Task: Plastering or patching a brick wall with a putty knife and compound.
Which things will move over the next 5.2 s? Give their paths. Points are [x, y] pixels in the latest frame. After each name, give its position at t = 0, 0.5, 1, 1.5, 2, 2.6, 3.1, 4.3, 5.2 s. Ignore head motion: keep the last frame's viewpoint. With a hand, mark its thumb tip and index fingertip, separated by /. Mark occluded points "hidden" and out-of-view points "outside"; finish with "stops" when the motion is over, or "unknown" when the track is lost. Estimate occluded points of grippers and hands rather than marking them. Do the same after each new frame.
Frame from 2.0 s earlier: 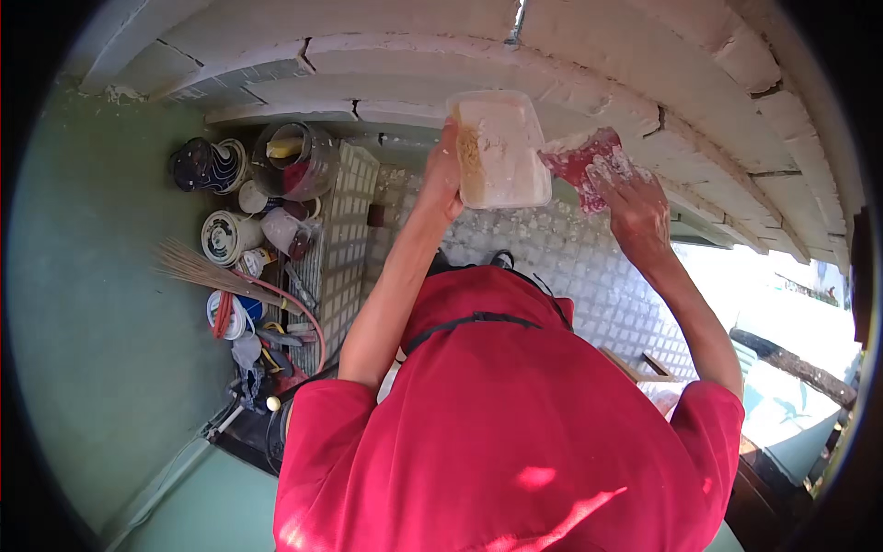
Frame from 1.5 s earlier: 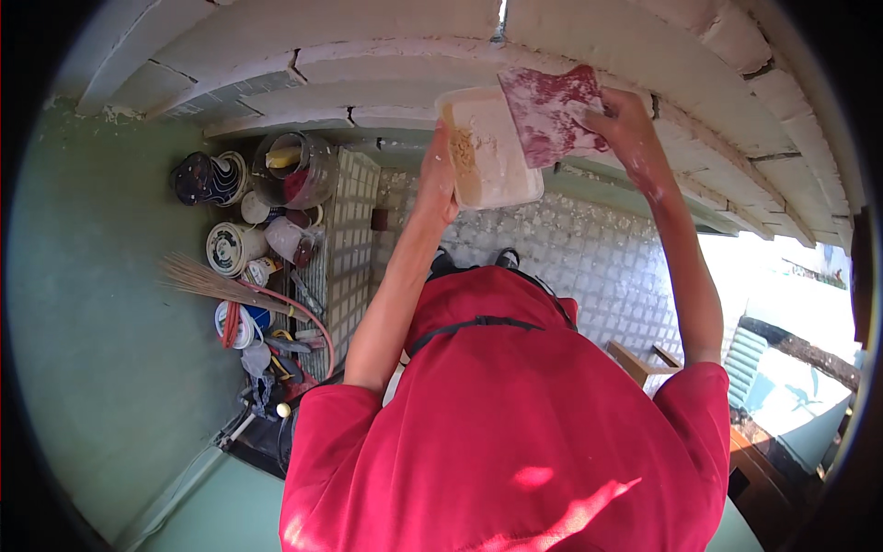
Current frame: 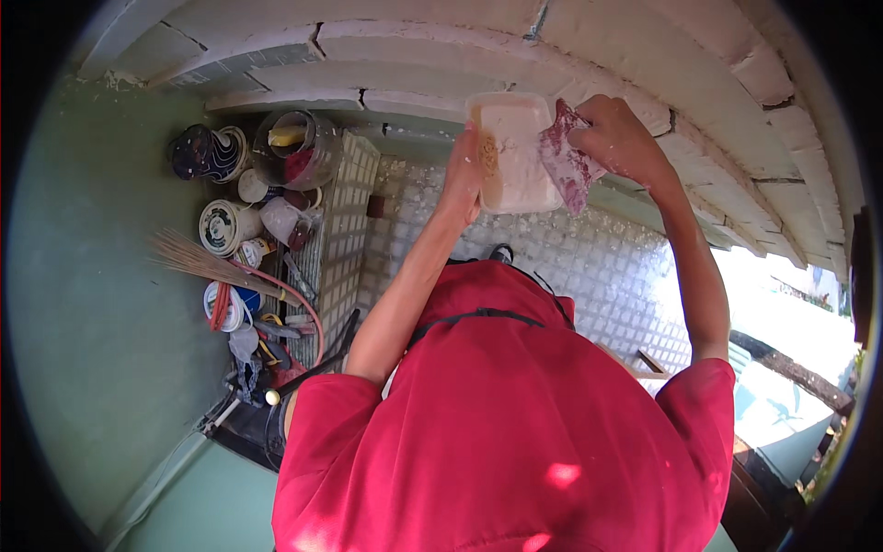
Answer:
rectangular plastic tub of putty: [515, 153] [514, 159] [525, 153] [531, 160] [519, 159] [518, 154] [512, 155] [497, 149] [483, 147]
red plastic putty scraper: [570, 156] [553, 155] [547, 147] [568, 134] [538, 171] [535, 139] [531, 148] [515, 134] [484, 139]
left hand: [468, 129]/[492, 130] [471, 128]/[498, 130] [478, 127]/[510, 127] [486, 127]/[512, 129] [480, 129]/[506, 137] [472, 129]/[498, 130] [470, 133]/[494, 131] [449, 127]/[479, 126] [443, 124]/[472, 122]
right hand: [582, 127]/[592, 119] [562, 138]/[572, 133] [563, 137]/[569, 130] [580, 132]/[579, 122] [553, 183]/[532, 166] [557, 134]/[558, 125] [547, 150]/[547, 134] [528, 134]/[529, 122] [500, 141]/[500, 127]

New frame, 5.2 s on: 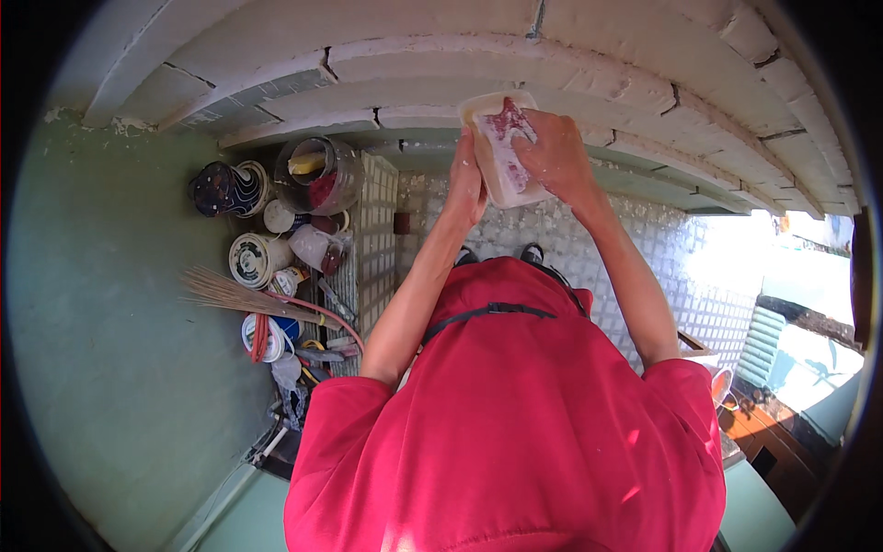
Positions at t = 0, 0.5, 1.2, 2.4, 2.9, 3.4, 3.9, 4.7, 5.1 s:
rectangular plastic tub of putty: [505, 149] [502, 167] [499, 170] [479, 162] [443, 158] [444, 167] [484, 165] [477, 157] [474, 156]
red plastic putty scraper: [508, 141] [494, 152] [495, 160] [506, 125] [423, 150] [455, 152] [480, 159] [479, 145] [468, 146]
left hand: [463, 132]/[490, 126] [464, 146]/[487, 141] [458, 151]/[484, 148] [425, 140]/[455, 137] [393, 133]/[428, 131] [397, 142]/[429, 141] [435, 139]/[469, 138] [435, 130]/[467, 131] [429, 126]/[460, 127]
right hand: [523, 141]/[520, 127] [502, 162]/[499, 142] [508, 174]/[506, 157] [510, 143]/[507, 128] [438, 147]/[447, 135] [459, 162]/[467, 149] [499, 151]/[503, 144] [493, 147]/[496, 140] [484, 141]/[492, 138]

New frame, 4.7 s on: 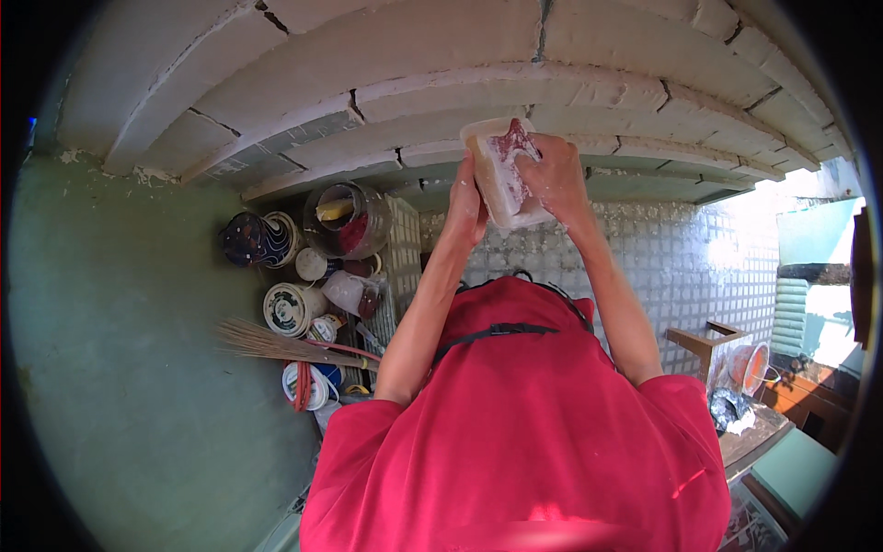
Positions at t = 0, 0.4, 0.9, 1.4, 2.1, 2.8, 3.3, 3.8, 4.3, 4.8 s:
rectangular plastic tub of putty: [508, 174] [505, 173] [501, 154] [487, 133] [467, 145] [460, 155] [454, 164] [452, 165] [449, 167] [433, 172]
red plastic putty scraper: [512, 160] [501, 163] [526, 140] [517, 114] [508, 27] [493, 27] [488, 25] [498, 45] [507, 49] [548, 52]
left hand: [467, 153]/[493, 152] [461, 150]/[487, 150] [453, 134]/[482, 136] [435, 118]/[462, 116] [416, 134]/[445, 130] [410, 146]/[438, 142] [407, 152]/[434, 147] unknown
right hand: [525, 160]/[525, 154] [515, 156]/[520, 153] [549, 135]/[545, 137] [540, 105]/[523, 99] [523, 8]/[509, 14] [513, 16]/[496, 15] [510, 10]/[505, 1] [511, 55]/[519, 36] [516, 55]/[524, 39] [552, 75]/[566, 58]

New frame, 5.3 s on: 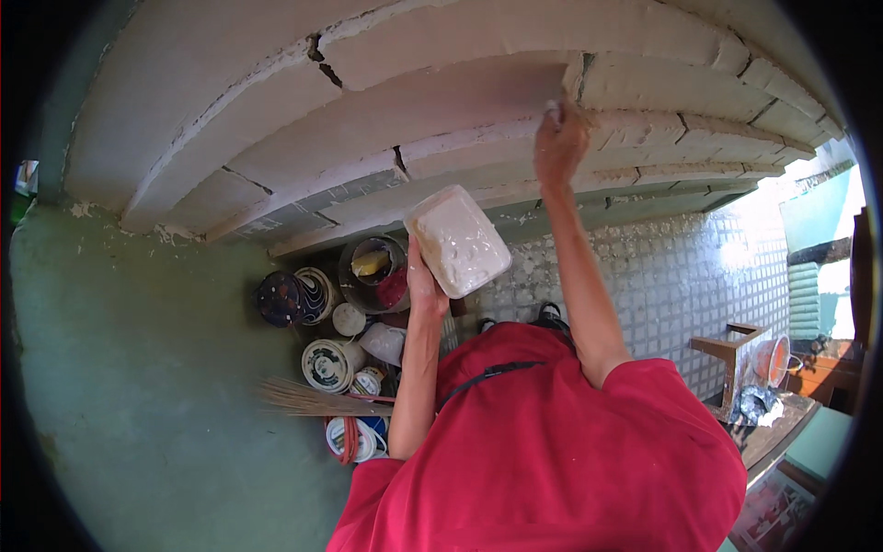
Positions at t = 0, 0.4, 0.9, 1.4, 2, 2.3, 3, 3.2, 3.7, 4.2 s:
rectangular plastic tub of putty: [458, 241] [452, 246] [444, 253] [437, 259] [439, 256] [439, 258] [426, 271] [431, 276] [452, 272] [460, 274]
red plastic putty scraper: [560, 110] [505, 116] [468, 99] [481, 99] [557, 93] [477, 106] [506, 113] [567, 76] [570, 75] [546, 90]
right hand: [550, 114]/[560, 90] [497, 129]/[503, 101] [474, 116]/[474, 86] [491, 113]/[490, 85] [541, 114]/[546, 85] [479, 126]/[475, 99] [500, 128]/[502, 97] [549, 91]/[557, 67] [548, 95]/[554, 67] [538, 113]/[544, 84]

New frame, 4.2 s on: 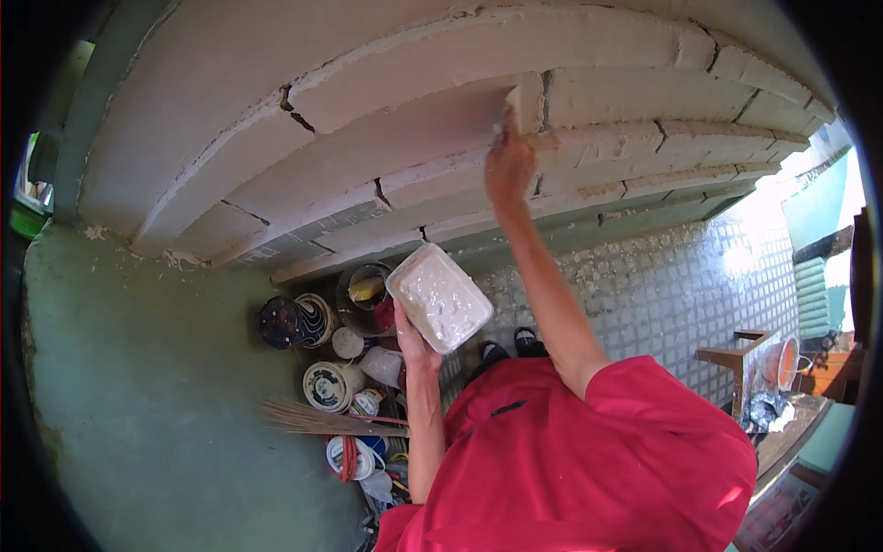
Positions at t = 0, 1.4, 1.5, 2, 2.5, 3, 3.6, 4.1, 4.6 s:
rectangular plastic tub of putty: [440, 298] [464, 278] [470, 272] [500, 262] [508, 267] [509, 251] [496, 239] [466, 248] [441, 250]
red plastic putty scraper: [509, 115] [556, 136] [551, 172] [510, 256] [506, 263] [533, 235] [513, 229] [452, 250] [449, 224]
left hand: [395, 302]/[417, 282] [417, 279]/[438, 262] [424, 273]/[447, 255] [453, 259]/[479, 247] [465, 260]/[486, 252] [464, 243]/[491, 236] [452, 234]/[478, 224] [421, 238]/[449, 231] [396, 244]/[426, 236]
right hand: [504, 138]/[507, 108] [550, 148]/[547, 120] [564, 176]/[560, 157] [521, 246]/[514, 230] [514, 254]/[507, 246] [548, 232]/[533, 218] [527, 216]/[525, 203] [459, 236]/[455, 223] [456, 225]/[458, 215]

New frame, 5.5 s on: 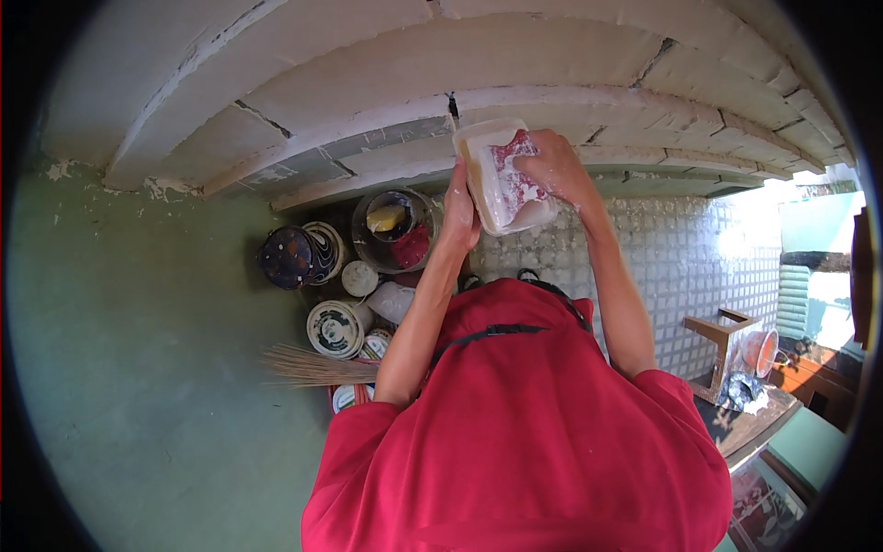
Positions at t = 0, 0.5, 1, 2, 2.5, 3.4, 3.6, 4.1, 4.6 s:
rectangular plastic tub of putty: [506, 177] [513, 174] [523, 153] [500, 166] [497, 182] [492, 191] [488, 192] [488, 198] [488, 203]
red plastic putty scraper: [512, 175] [519, 172] [553, 147] [555, 81] [567, 98] [567, 92] [566, 55] [572, 67] [575, 90]
left hand: [459, 159]/[488, 158] [466, 153]/[493, 153] [474, 130]/[497, 128] [450, 153]/[475, 146] [447, 171]/[472, 162] [439, 184]/[466, 171] [437, 185]/[464, 170] unknown
right hand: [519, 163]/[519, 151] [529, 160]/[527, 152] [571, 152]/[564, 138] [568, 67]/[559, 62] [587, 89]/[576, 76] [581, 82]/[573, 73] [581, 42]/[572, 35] [587, 63]/[580, 49] [592, 105]/[589, 84]

